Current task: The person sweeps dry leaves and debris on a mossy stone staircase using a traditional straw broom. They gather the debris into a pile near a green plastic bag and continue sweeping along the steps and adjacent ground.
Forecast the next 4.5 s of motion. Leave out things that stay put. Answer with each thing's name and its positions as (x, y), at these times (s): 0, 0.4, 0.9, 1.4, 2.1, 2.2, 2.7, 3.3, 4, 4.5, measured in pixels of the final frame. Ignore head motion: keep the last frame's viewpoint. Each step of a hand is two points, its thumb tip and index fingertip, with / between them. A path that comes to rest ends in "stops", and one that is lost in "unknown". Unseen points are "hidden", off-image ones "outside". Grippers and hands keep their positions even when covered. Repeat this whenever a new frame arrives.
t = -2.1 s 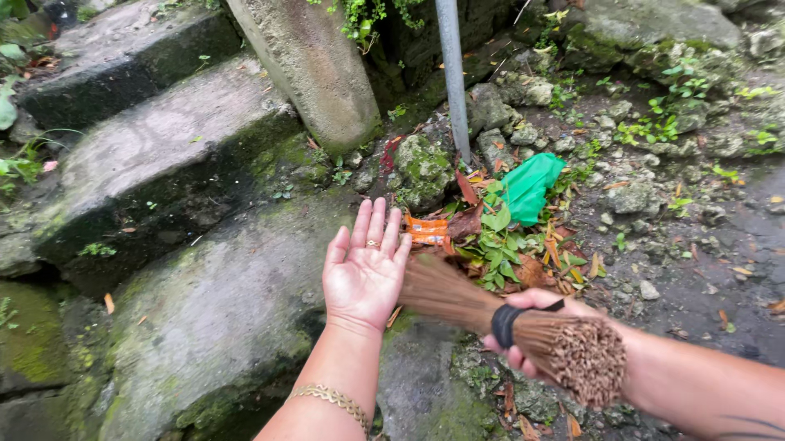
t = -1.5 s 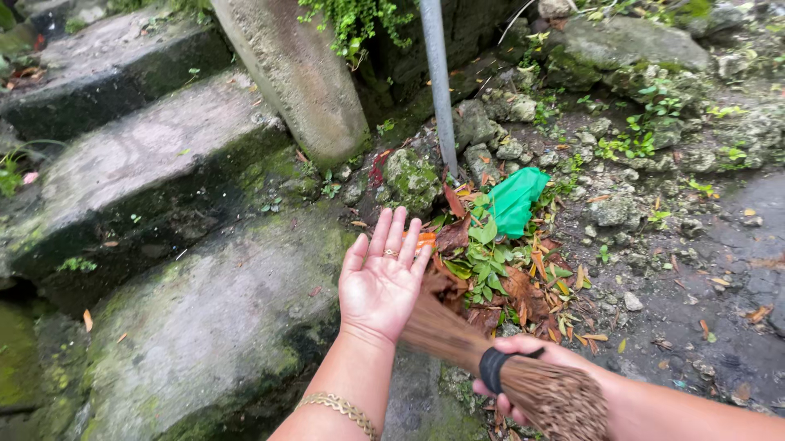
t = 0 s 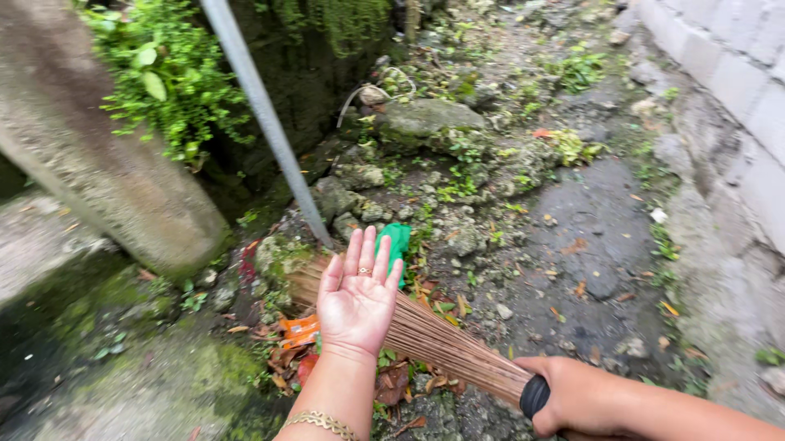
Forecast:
straw broom with black binding: (472, 361) (587, 400) (758, 411) outside (591, 435) outside (554, 380) (523, 363) (546, 404) (517, 426)
left hand: (338, 256)/(358, 228) (445, 244)/(469, 223) (526, 235)/(557, 219) (542, 254)/(574, 242) (458, 218)/(481, 208) (457, 217)/(479, 208) (427, 237)/(446, 226) (371, 254)/(384, 241) (338, 271)/(357, 250) (284, 303)/(303, 280)
right hand: (536, 429)/(514, 370) outside outside outside outside outside (567, 403)/(563, 386) (484, 352)/(478, 353) (550, 394)/(552, 412) (533, 422)/(528, 419)

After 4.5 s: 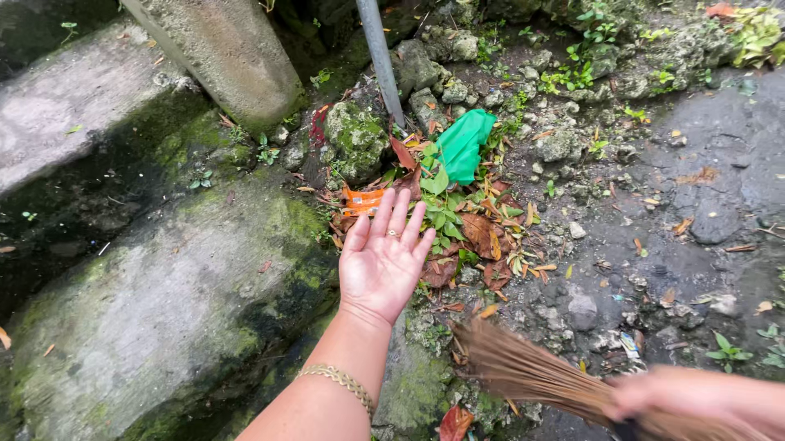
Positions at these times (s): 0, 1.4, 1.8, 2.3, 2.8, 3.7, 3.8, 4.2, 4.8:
straw broom with black binding: (586, 394) (543, 278) (524, 281) (535, 250) (501, 249) outside outside outside outside
left hand: (366, 214)/(391, 188) (309, 245)/(339, 209) (309, 249)/(335, 207) (306, 262)/(321, 216) (296, 286)/(314, 235) outside outside outside outside
right hand: (613, 403)/(600, 389) (563, 258)/(542, 288) (534, 249)/(524, 276) (546, 204)/(518, 264) (515, 217)/(474, 269) outside outside outside outside

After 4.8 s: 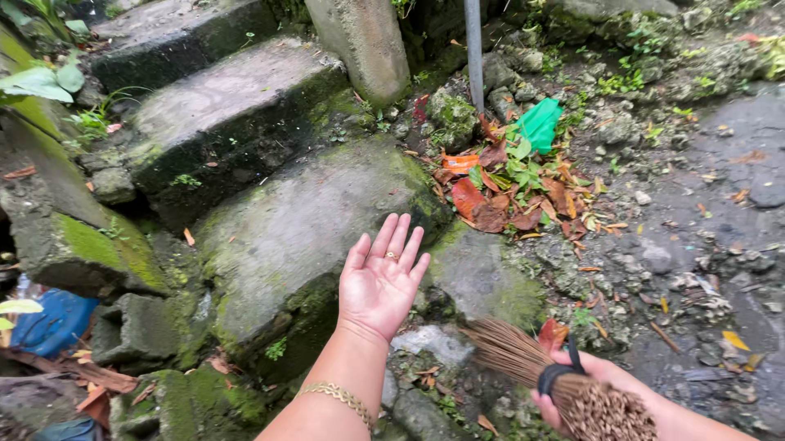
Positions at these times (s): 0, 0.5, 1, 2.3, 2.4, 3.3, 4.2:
straw broom with black binding: (554, 380) (564, 406) (515, 406) outside outside outside outside
left hand: (367, 236)/(396, 213) (375, 240)/(411, 223) (349, 252)/(385, 235) (392, 268)/(426, 250) (393, 265)/(427, 248) (396, 270)/(434, 252) (387, 269)/(424, 251)
right hand: (548, 352)/(532, 384) (583, 376)/(559, 385) (519, 380)/(505, 402) outside outside outside (544, 413)/(521, 440)

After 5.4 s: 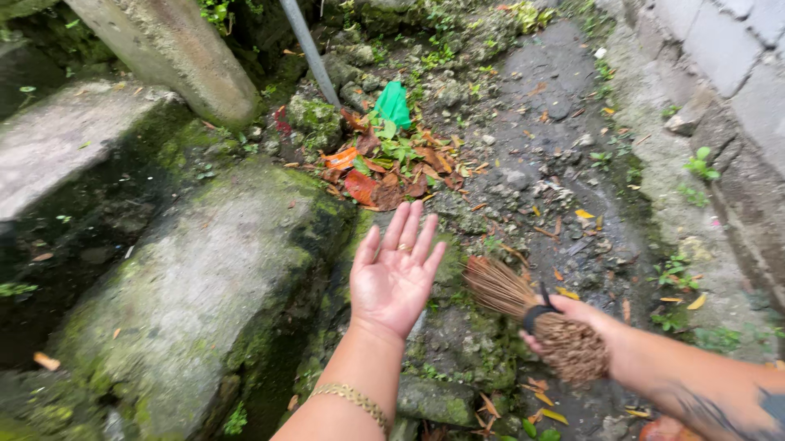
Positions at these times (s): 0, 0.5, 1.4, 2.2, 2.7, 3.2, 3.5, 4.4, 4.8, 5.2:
straw broom with black binding: (540, 318) (536, 299) (546, 275) (555, 311) (572, 238) (518, 162) (547, 183) (569, 290) (586, 323) (583, 396)
left hand: (375, 226)/(406, 201) (380, 230)/(412, 206) (394, 221)/(421, 201) (402, 214)/(446, 198) (416, 192)/(459, 174) (432, 149)/(463, 135) (434, 165)/(459, 156) (465, 186)/(497, 177) (456, 219)/(495, 209) (462, 233)/(503, 223)
right hand: (557, 299)/(541, 312) (554, 283)/(541, 291) (546, 254)/(539, 266) (566, 288)/(560, 297) (574, 221)/(562, 229) (532, 151)/(515, 156) (558, 173)/(541, 162) (578, 271)/(564, 262) (610, 306)/(589, 293) (618, 389)/(602, 379)

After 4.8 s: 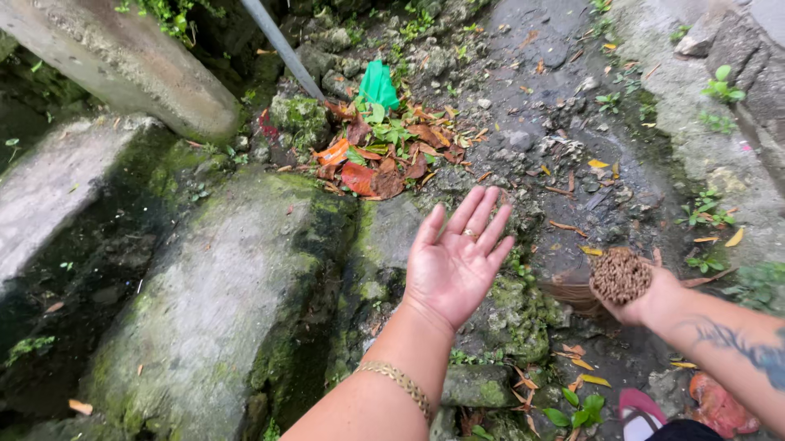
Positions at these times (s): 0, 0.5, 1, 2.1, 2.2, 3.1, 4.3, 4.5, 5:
straw broom with black binding: (604, 282) (612, 359) (650, 409) (637, 270) (644, 267) (610, 255) (682, 274) (757, 368) (743, 378)
left hand: (438, 206)/(480, 186) (446, 222)/(490, 200) (498, 222)/(548, 205) (507, 236)/(555, 220) (515, 232)/(566, 216) (509, 239)/(555, 220) (521, 245)/(571, 227) (544, 241)/(598, 223) (523, 226)/(575, 208)
right hand: (625, 260)/(602, 250) (648, 345)/(629, 338) (695, 397)/(664, 380) (691, 268)/(663, 253) (700, 274)/(675, 259) (644, 245)/(626, 235) (691, 262)/(670, 243) (702, 276)/(680, 254) (741, 330)/(719, 307)

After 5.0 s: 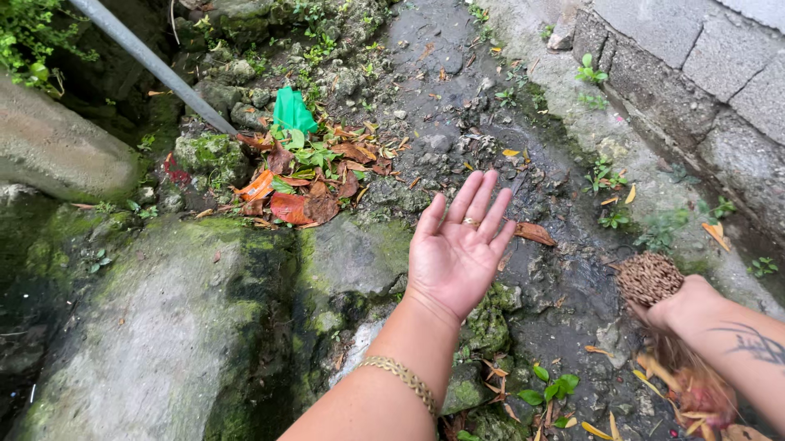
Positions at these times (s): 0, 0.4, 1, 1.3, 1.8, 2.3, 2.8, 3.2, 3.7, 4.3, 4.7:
straw broom with black binding: (654, 294) (516, 206) (505, 216) (667, 295) (639, 211) (566, 142) (594, 162) (648, 163) (759, 191) outside outside
left hand: (440, 195)/(480, 171) (400, 201)/(436, 175) (402, 200)/(433, 179) (440, 195)/(475, 173) (465, 168)/(505, 140) (447, 98)/(484, 71) (456, 76)/(488, 56) (481, 69)/(515, 51) (568, 44)/(612, 24) (547, 72)/(588, 55) (587, 113)/(640, 94)
right hand: (643, 255)/(622, 240) (519, 191)/(507, 189) (516, 200)/(501, 199) (649, 249)/(633, 241) (643, 184)/(637, 182) (569, 115)/(556, 123) (599, 140)/(581, 140) (678, 157)/(653, 145) outside/(767, 153) outside outside

